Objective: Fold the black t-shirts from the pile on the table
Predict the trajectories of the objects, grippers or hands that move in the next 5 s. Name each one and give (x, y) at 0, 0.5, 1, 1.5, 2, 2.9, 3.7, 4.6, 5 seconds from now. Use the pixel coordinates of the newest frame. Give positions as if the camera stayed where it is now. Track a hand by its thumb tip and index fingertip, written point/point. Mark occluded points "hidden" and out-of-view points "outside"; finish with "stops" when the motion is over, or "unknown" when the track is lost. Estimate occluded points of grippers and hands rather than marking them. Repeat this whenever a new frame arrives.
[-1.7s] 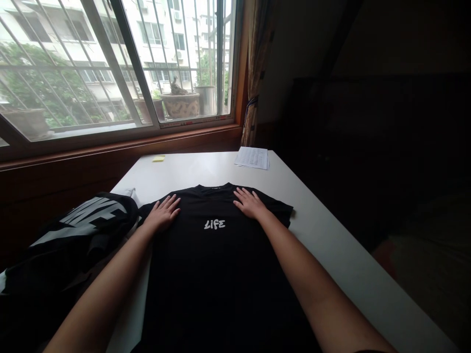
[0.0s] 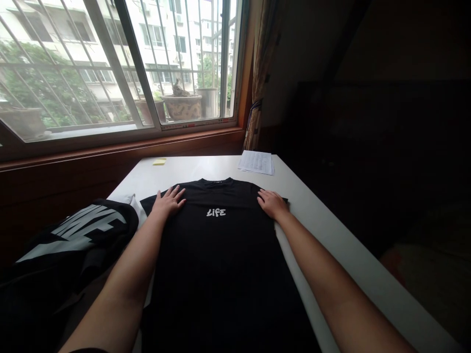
black t-shirt with small white LIFE print: (217, 243) (222, 255) (221, 269) (219, 280) (217, 290) (219, 293) (220, 282) (220, 282) (221, 268)
left hand: (186, 200)/(186, 189) (167, 257)/(173, 242) outside/(147, 335) outside outside outside outside outside/(170, 335) (181, 328)/(185, 292)
right hand: (259, 199)/(259, 192) (291, 226)/(288, 213) (294, 294)/(282, 277) outside outside outside (307, 327)/(303, 330) (249, 236)/(242, 231) (236, 219)/(236, 206)

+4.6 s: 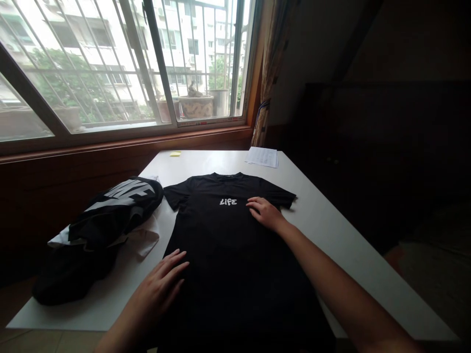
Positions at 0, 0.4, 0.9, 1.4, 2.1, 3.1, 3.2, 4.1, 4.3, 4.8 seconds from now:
black t-shirt with small white LIFE print: (228, 234) (228, 231) (228, 219) (231, 212) (237, 215) (241, 214) stops
left hand: (181, 283)/(190, 265) (197, 267)/(200, 243) (195, 230)/(200, 215) (199, 209)/(205, 199) (217, 257)/(226, 239) (209, 254)/(209, 253) (222, 283)/(221, 279) (215, 313)/(222, 317) (226, 313)/(225, 310) (219, 311)/(225, 319)
right hand: (251, 210)/(246, 207) (241, 199)/(241, 191) (247, 190)/(250, 182) (266, 190)/(270, 184) (280, 198)/(283, 192) (290, 217)/(286, 210) (281, 230)/(277, 227) (265, 265)/(265, 268) (268, 264)/(268, 268) (270, 261)/(272, 266)

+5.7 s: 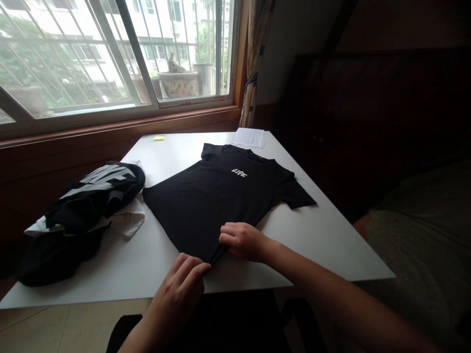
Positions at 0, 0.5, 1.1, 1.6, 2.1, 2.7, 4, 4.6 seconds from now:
left hand: (198, 275)/(212, 270) (196, 285)/(212, 283) (201, 279)/(205, 283) (197, 275)/(204, 279) (191, 279)/(204, 284) (192, 277)/(201, 276) (172, 248)/(179, 252) (180, 288)/(183, 289)
right hand: (227, 245)/(224, 246) (235, 251)/(238, 252) (240, 243)/(242, 248) (238, 243)/(236, 245) (238, 246)/(240, 249) (237, 245)/(237, 246) (234, 236)/(235, 238) (279, 221)/(275, 218)

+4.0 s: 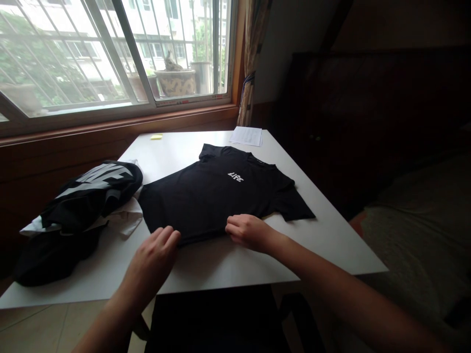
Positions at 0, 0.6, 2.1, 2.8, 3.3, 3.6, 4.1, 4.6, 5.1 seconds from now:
black t-shirt with small white LIFE print: (216, 198) (215, 199) (217, 200) (217, 201) (218, 201) (217, 202) (218, 204) (218, 201) (214, 186)
left hand: (170, 246)/(177, 250) (178, 286)/(181, 287) (167, 285)/(179, 288) (203, 273)/(203, 277) (204, 273)/(210, 276) (207, 274)/(211, 282) (179, 245)/(181, 233) (175, 204)/(175, 194) (171, 182)/(172, 175)
right hand: (232, 234)/(233, 236) (276, 218)/(272, 215) (255, 234)/(254, 238) (242, 247)/(244, 248) (241, 246)/(243, 249) (243, 249)/(246, 252) (240, 246)/(236, 244) (242, 230)/(237, 220) (232, 211)/(227, 204)

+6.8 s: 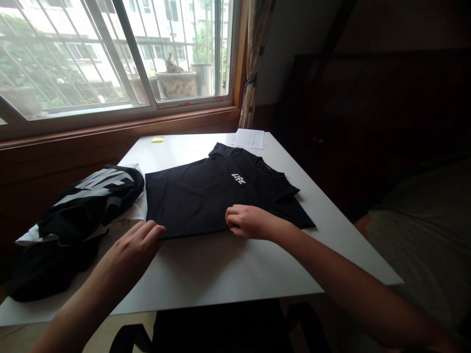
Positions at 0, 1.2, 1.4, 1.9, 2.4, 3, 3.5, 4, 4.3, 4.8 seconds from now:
left hand: (156, 240)/(163, 242) (157, 254)/(162, 260) (158, 257)/(164, 259) (183, 251)/(187, 250) (178, 248)/(180, 255) (170, 245)/(168, 256) (169, 245)/(168, 254) (166, 249)/(170, 253) (171, 254)/(172, 257) (177, 256)/(173, 258)
right hand: (234, 228)/(233, 230) (206, 242)/(206, 242) (206, 242)/(207, 245) (205, 242)/(207, 248) (205, 239)/(206, 241) (228, 232)/(230, 231) (231, 233)/(234, 234) (236, 238)/(237, 241) (235, 239)/(236, 241) (229, 239)/(232, 243)

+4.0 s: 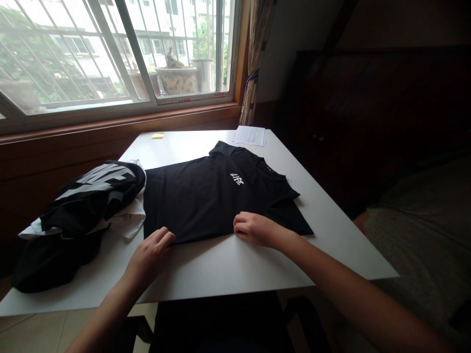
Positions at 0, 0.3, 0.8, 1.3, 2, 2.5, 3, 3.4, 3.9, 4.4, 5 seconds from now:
left hand: (167, 243)/(172, 247) (172, 248)/(173, 251) (178, 249)/(175, 251) (176, 248)/(176, 252) (172, 251)/(177, 249) (169, 254)/(174, 256) (164, 250)/(167, 256) (165, 252)/(171, 252) (204, 247)/(203, 249) (199, 248)/(200, 252) (206, 251)/(205, 252)
right hand: (237, 232)/(238, 236) (235, 234)/(237, 236) (230, 234)/(233, 237) (220, 242)/(220, 242) (220, 236)/(220, 236) (217, 241)/(221, 243) (220, 238)/(222, 241) (219, 236)/(219, 240) (222, 241)/(222, 245) (231, 241)/(230, 244) (249, 240)/(246, 242)

